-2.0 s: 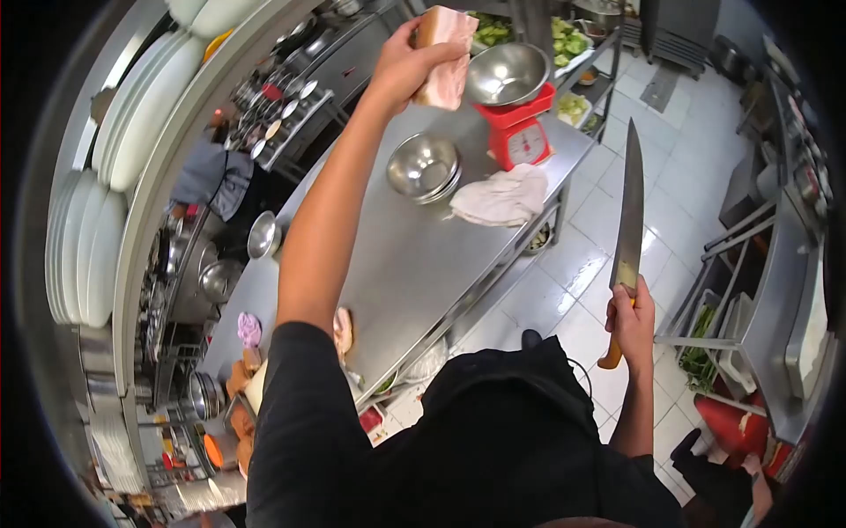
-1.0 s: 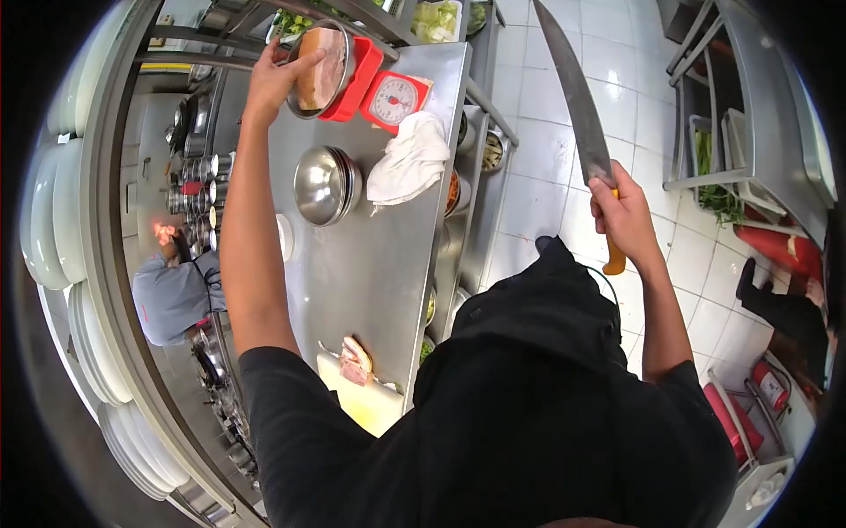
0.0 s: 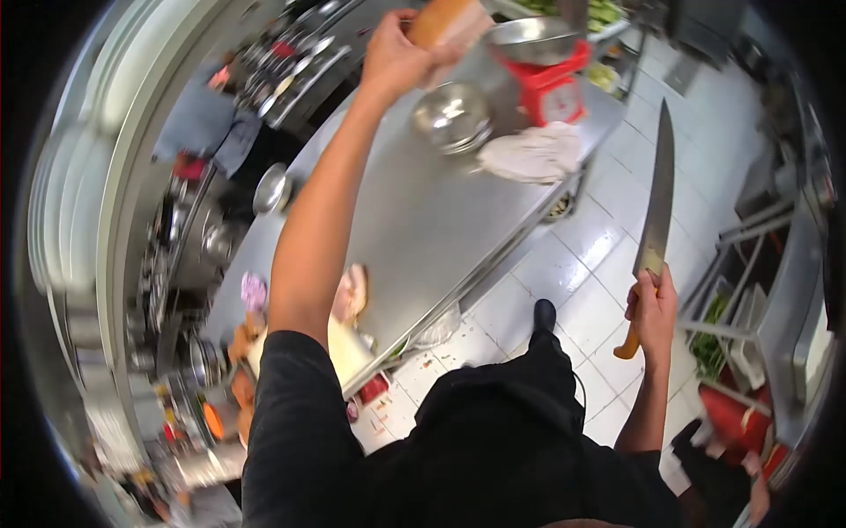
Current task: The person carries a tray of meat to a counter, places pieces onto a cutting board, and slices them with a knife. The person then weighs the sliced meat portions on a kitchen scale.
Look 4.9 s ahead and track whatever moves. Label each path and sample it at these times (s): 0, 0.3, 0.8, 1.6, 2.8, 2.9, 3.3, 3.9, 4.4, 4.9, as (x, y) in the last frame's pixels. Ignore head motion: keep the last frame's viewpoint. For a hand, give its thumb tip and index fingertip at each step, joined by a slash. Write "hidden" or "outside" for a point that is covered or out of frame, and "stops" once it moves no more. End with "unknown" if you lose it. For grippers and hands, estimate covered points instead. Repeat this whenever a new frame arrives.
long knife with orange handle: (656, 227) (436, 311) (311, 398) (315, 395) (310, 384) (309, 383) (307, 376) (316, 368) (321, 363) (321, 362)
pork belly block with orange skin: (447, 26) (300, 287) (301, 373) (304, 365) (303, 368) (302, 367) (300, 369) (305, 377) stops
left hand: (455, 52)/(413, 18) (311, 310)/(281, 284) (309, 381)/(291, 370) (302, 368)/(298, 364) (304, 369)/(299, 367) (303, 368)/(298, 367) (302, 369)/(299, 369) (285, 314)/(290, 311) (295, 316)/(300, 307) (293, 317)/(296, 303)
right hand: (643, 270)/(637, 272) (448, 344)/(453, 340) (322, 412)/(321, 397) (326, 412)/(328, 401) (315, 402)/(321, 395) (313, 399)/(320, 392) (310, 388)/(317, 382) (313, 386)/(321, 380) (325, 384)/(325, 377) (326, 382)/(325, 374)

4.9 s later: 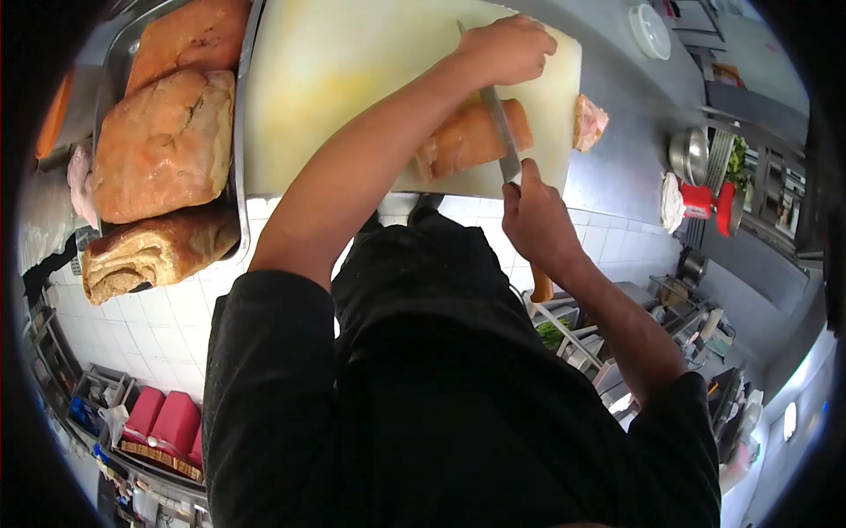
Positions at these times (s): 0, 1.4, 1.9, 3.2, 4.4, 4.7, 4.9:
long knife with orange handle: (506, 145) (492, 181) (576, 281) (646, 297) (642, 297) (654, 281) (644, 269)
pork belly block with orange skin: (465, 139) (469, 128) (407, 65) stops
small pork belly piece: hidden (513, 126) (512, 125) (723, 196) (752, 195) (761, 194) (693, 74)
left hand: (534, 57)/(550, 53) (457, 156)/(466, 99) (551, 133)/(485, 82) (725, 204)/(733, 194) (727, 207)/(727, 194) (763, 198)/(770, 180) (693, 87)/(691, 48)
right hand: (510, 186)/(522, 177) (498, 227)/(506, 212) (575, 322)/(578, 316) (637, 315)/(633, 314) (633, 308)/(630, 308) (640, 295)/(637, 294) (629, 282)/(626, 281)

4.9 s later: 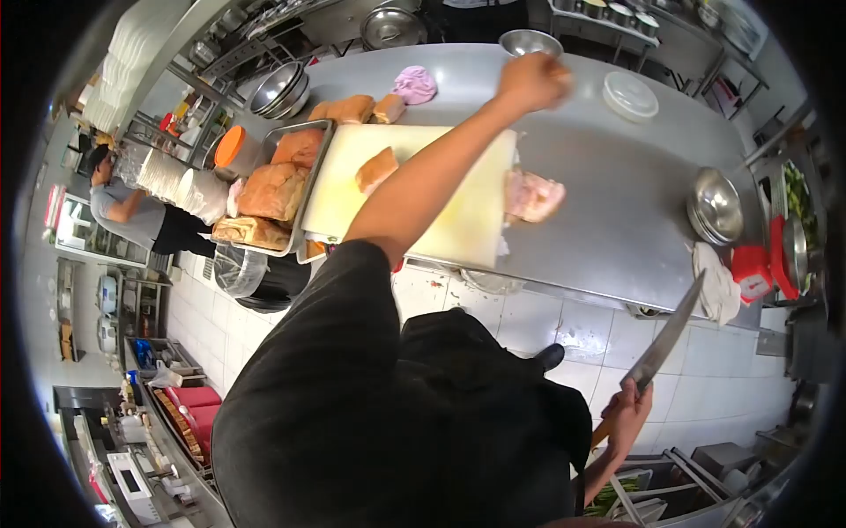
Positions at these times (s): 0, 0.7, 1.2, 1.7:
long knife with orange handle: (653, 359) (534, 326) (498, 283) (536, 296)
small pork belly piece: (559, 84) (409, 108) (398, 111) (398, 111)
left hand: (566, 95)/(556, 66) (413, 118)/(407, 87) (378, 103)/(374, 83) (399, 175)/(399, 140)
right hand: (630, 377)/(629, 378) (504, 351)/(505, 356) (477, 315)/(479, 322) (516, 327)/(517, 332)

